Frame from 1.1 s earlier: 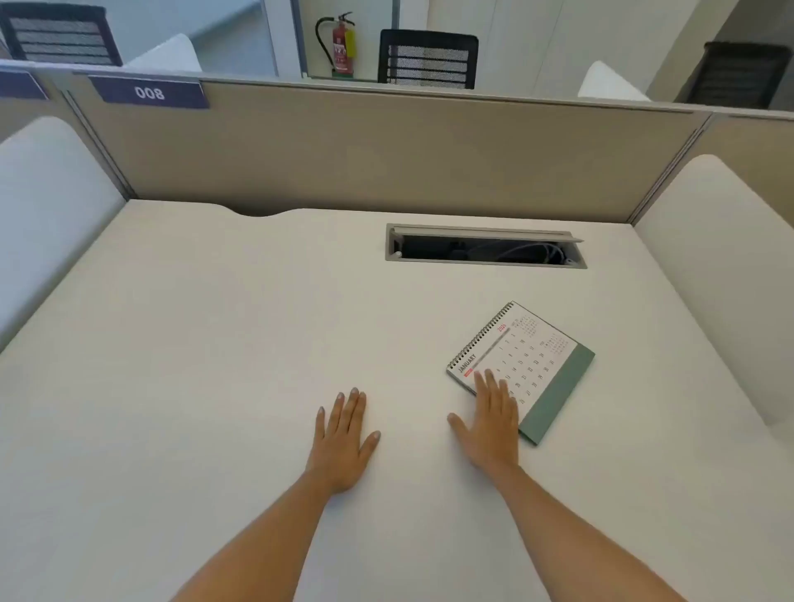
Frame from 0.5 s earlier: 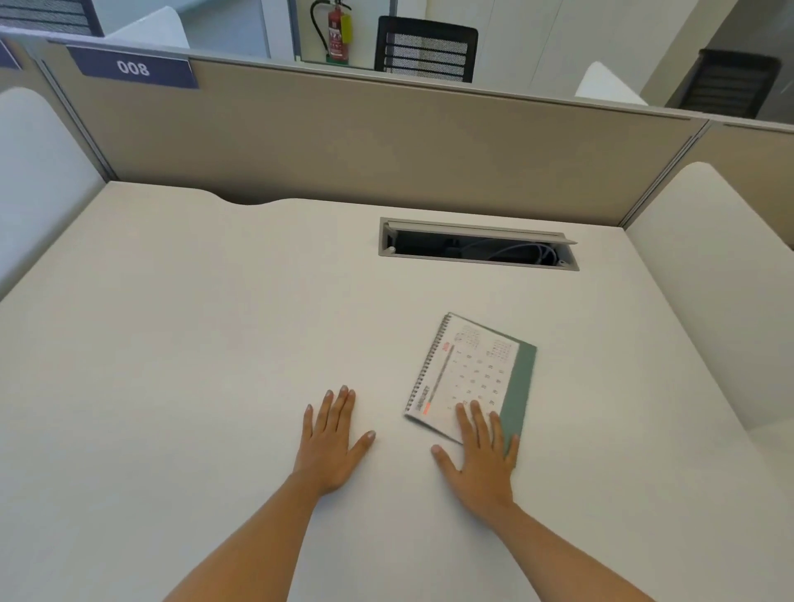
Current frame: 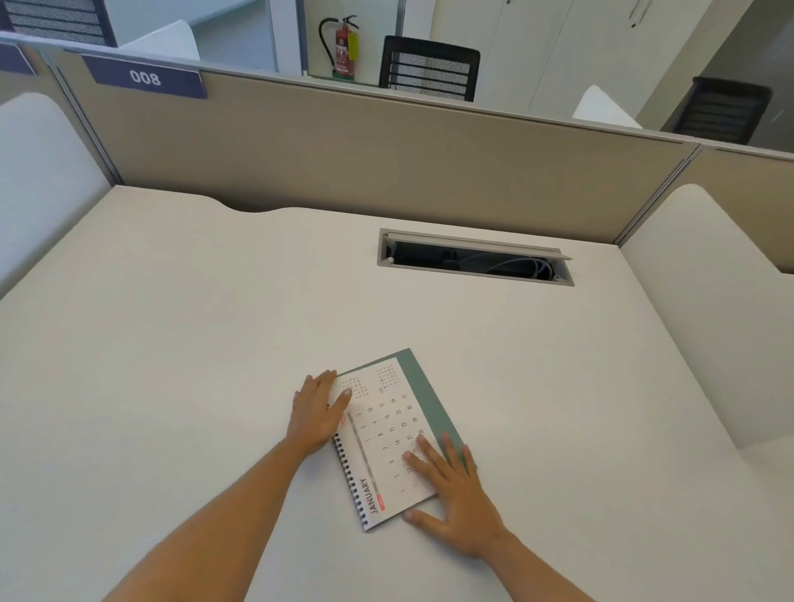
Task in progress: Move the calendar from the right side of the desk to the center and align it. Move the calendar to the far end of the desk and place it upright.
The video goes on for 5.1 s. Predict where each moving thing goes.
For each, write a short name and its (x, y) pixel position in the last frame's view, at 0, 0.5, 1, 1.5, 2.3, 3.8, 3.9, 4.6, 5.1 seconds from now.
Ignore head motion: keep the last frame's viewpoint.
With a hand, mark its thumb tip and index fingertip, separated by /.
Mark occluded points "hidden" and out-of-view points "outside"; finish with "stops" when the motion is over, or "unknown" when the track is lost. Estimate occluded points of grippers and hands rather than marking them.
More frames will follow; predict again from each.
spiral-bound desk calendar: (393, 437) (392, 431) (414, 394) (397, 436) (410, 414) (302, 236) (309, 233) (320, 233) (319, 230)
left hand: (346, 390)/(330, 371) (333, 365)/(341, 365) (326, 305)/(340, 340) (359, 375)/(358, 394) (340, 380)/(336, 373) (259, 221)/(255, 215) (267, 221)/(260, 212) (281, 266)/(263, 244) (287, 267)/(263, 244)
right hand: (405, 509)/(410, 450) (410, 503)/(431, 434) (464, 420)/(446, 415) (466, 415)/(458, 421) (446, 430)/(477, 398) (334, 251)/(358, 225) (337, 249)/(361, 227) (343, 272)/(379, 248) (336, 271)/(366, 258)

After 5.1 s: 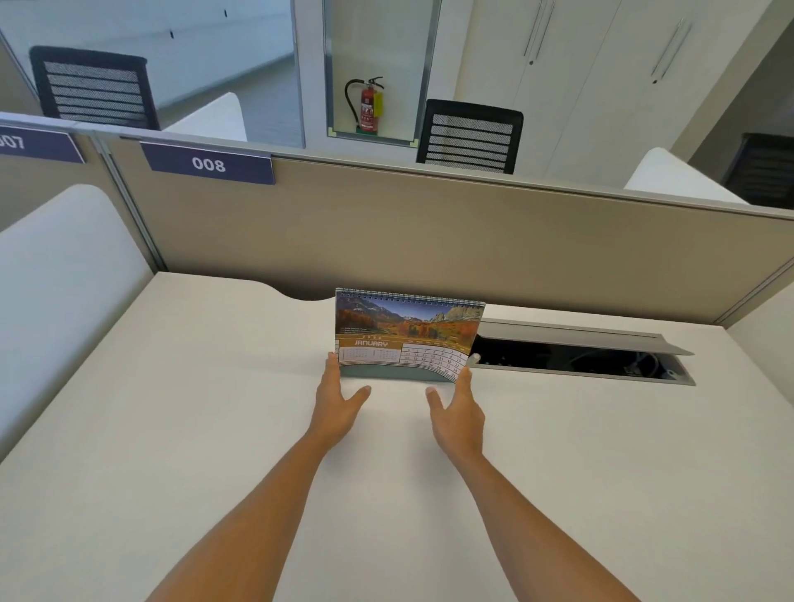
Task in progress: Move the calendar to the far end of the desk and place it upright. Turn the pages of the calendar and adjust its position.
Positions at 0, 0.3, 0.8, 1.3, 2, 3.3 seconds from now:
left hand: (370, 384)/(338, 351) (345, 372)/(342, 365) (347, 254)/(384, 260) (368, 324)/(326, 300) (371, 358)/(346, 341) (390, 274)/(397, 268)
right hand: (430, 388)/(462, 367) (496, 367)/(454, 374) (524, 266)/(477, 263) (447, 378)/(480, 350) (447, 369)/(467, 346) (459, 481)/(479, 443)

